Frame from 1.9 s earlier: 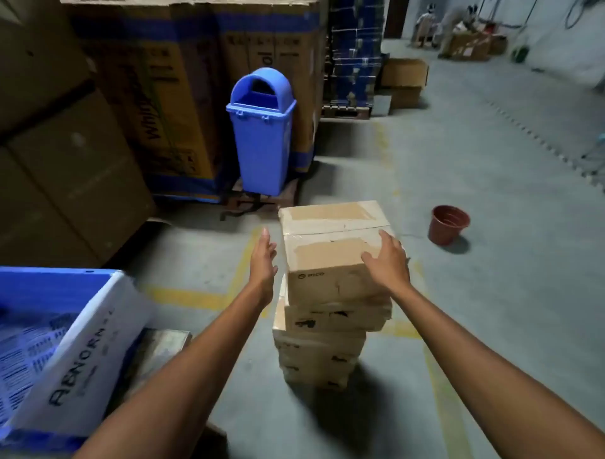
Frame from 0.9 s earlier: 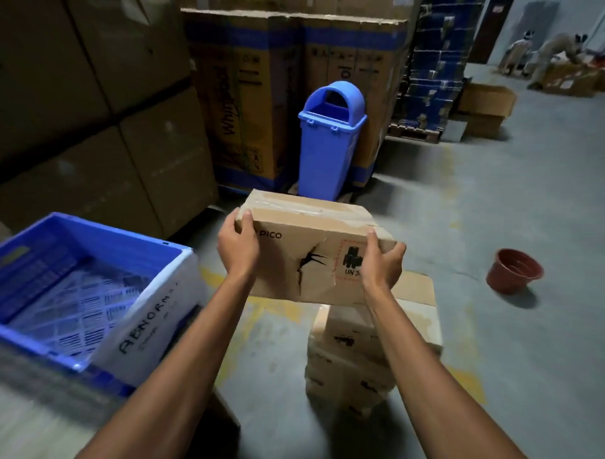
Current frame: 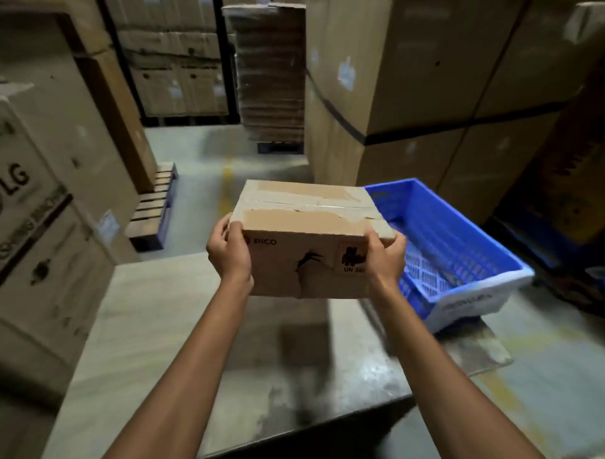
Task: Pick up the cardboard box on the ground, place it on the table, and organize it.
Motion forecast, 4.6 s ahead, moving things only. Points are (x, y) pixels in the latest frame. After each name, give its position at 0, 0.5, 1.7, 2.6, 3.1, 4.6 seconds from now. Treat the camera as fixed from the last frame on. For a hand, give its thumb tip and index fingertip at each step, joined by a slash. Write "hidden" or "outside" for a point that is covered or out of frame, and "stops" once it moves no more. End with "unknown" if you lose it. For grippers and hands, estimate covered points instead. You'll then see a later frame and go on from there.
torn PICO cardboard box: (307, 239) (254, 295) (253, 286) stops
left hand: (236, 223)/(235, 214) (191, 317)/(182, 299) (242, 325)/(231, 287) (231, 281)/(230, 266) (253, 270)/(250, 256) (240, 301)/(232, 280)
right hand: (369, 225)/(382, 232) (299, 299)/(316, 291) (268, 326)/(258, 298) (244, 296)/(249, 280) (249, 280)/(257, 257) (241, 301)/(255, 285)

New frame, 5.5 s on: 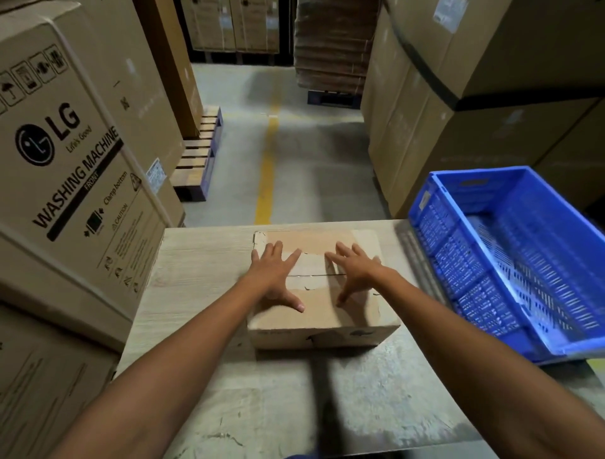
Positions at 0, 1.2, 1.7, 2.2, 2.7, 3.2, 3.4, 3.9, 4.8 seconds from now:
torn PICO cardboard box: (320, 288) (306, 270) (310, 289) stops
left hand: (304, 307)/(297, 246) (238, 228)/(243, 243) (243, 287)/(234, 282) (270, 309)/(266, 290) (276, 281)/(269, 253) (285, 261)/(278, 246) (295, 258)/(292, 246) (309, 267)/(308, 256) (344, 292)/(345, 290)
right hand: (334, 303)/(327, 249) (374, 238)/(381, 256) (375, 282)/(390, 290) (287, 308)/(281, 289) (278, 280)/(280, 272) (289, 268)/(288, 248) (298, 265)/(304, 251) (313, 268)/(319, 264) (355, 289)/(359, 290)

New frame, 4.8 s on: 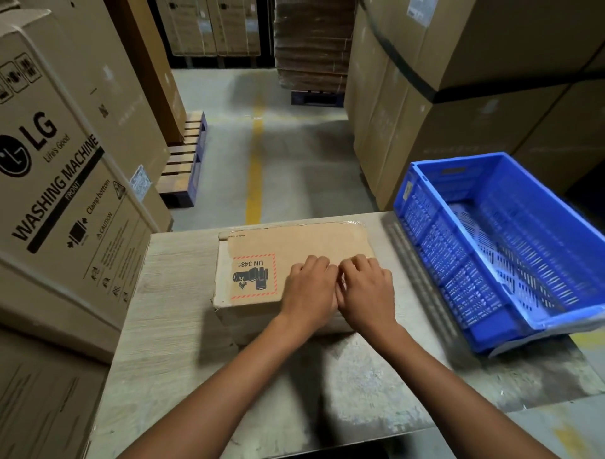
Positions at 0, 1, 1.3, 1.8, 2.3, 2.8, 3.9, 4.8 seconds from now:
torn PICO cardboard box: (298, 279) (300, 280) (293, 265) (295, 295) stops
left hand: (330, 282)/(332, 280) (247, 239)/(232, 230) (226, 240)/(222, 250) (241, 324)/(238, 318) (258, 340)/(259, 330) (265, 305)/(263, 278) (292, 275)/(291, 257) (299, 337)/(302, 328)
right hand: (341, 279)/(345, 279) (341, 249)/(371, 225) (343, 243)/(363, 239) (340, 310)/(358, 311) (275, 345)/(274, 334) (267, 310)/(268, 285) (295, 274)/(302, 251) (311, 336)/(311, 322)

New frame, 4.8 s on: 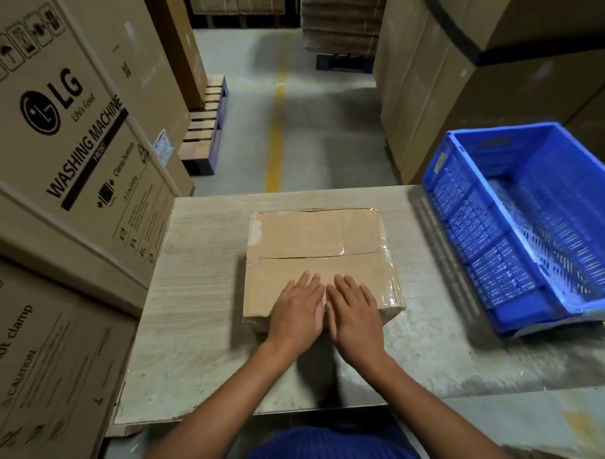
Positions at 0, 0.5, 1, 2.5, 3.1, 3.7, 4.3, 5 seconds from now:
torn PICO cardboard box: (321, 269) (321, 269) (321, 269) (318, 247) (314, 256) stops
left hand: (320, 304)/(322, 296) (353, 312)/(352, 302) (358, 274)/(352, 251) (256, 193)/(246, 199) (269, 256)/(274, 249) (277, 237)/(279, 230) (309, 236)/(307, 203) (335, 233)/(340, 206)
right hand: (331, 304)/(331, 291) (366, 296)/(368, 295) (361, 275)/(360, 256) (379, 187)/(394, 189) (345, 247)/(350, 237) (281, 239)/(293, 230) (313, 234)/(318, 203) (342, 229)/(350, 206)

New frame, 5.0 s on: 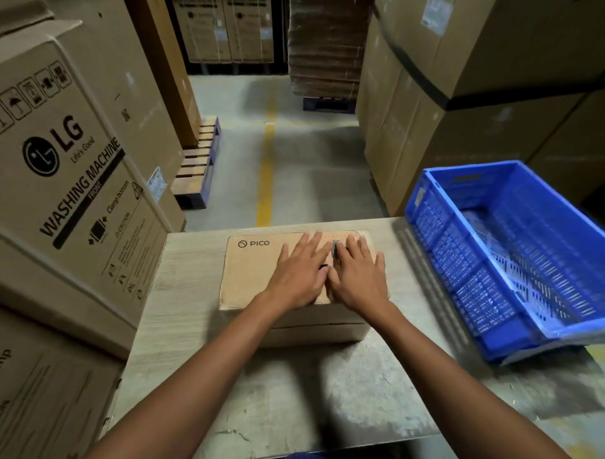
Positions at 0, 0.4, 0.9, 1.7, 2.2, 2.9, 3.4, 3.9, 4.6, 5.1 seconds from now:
torn PICO cardboard box: (302, 285) (302, 285) (304, 287) (322, 263) (311, 264) (302, 267) (302, 267) (302, 267) (304, 271) (307, 285)
left hand: (325, 267)/(329, 241) (320, 264)/(315, 240) (271, 259)/(248, 243) (259, 265)/(250, 258) (277, 239)/(280, 224) (288, 274)/(291, 259) (301, 238)/(300, 218) (301, 216)/(298, 198) (248, 213)/(282, 222) (220, 249)/(251, 249)
right hand: (331, 263)/(338, 241) (347, 268)/(345, 247) (353, 265)/(363, 259) (322, 207)/(324, 192) (346, 244)/(341, 226) (312, 272)/(310, 263) (304, 243)/(307, 226) (303, 218)/(307, 215) (324, 231)/(322, 235) (370, 242)/(353, 267)

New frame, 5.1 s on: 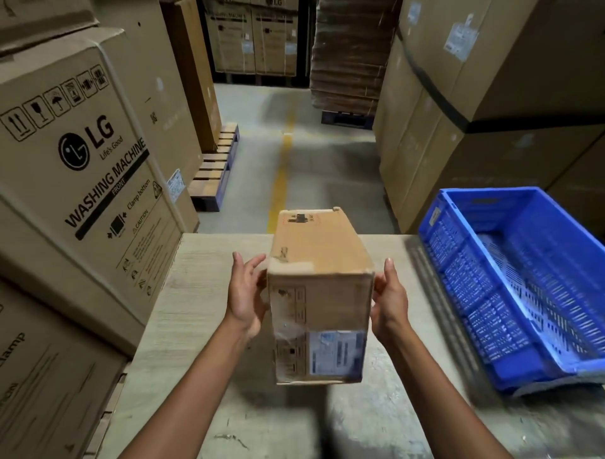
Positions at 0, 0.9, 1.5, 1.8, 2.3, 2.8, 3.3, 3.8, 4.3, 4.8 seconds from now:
torn PICO cardboard box: (319, 295) (315, 308) (313, 273) (316, 272) (316, 272) (316, 272) (316, 272) (317, 271) (317, 277) (313, 303)
left hand: (237, 252)/(266, 255) (270, 231)/(301, 254) (256, 237)/(282, 248) (270, 242)/(275, 239) (313, 271)/(316, 267) (310, 240)/(312, 228) (311, 222)/(310, 206) (281, 215)/(281, 225) (251, 227)/(284, 232) (269, 285)/(287, 297)
right hand: (384, 257)/(366, 281) (355, 244)/(335, 254) (377, 247)/(346, 259) (372, 249)/(360, 254) (325, 270)/(330, 266) (318, 250)/(324, 240) (315, 225)/(320, 209) (352, 215)/(333, 236) (384, 236)/(349, 242) (368, 283)/(343, 303)

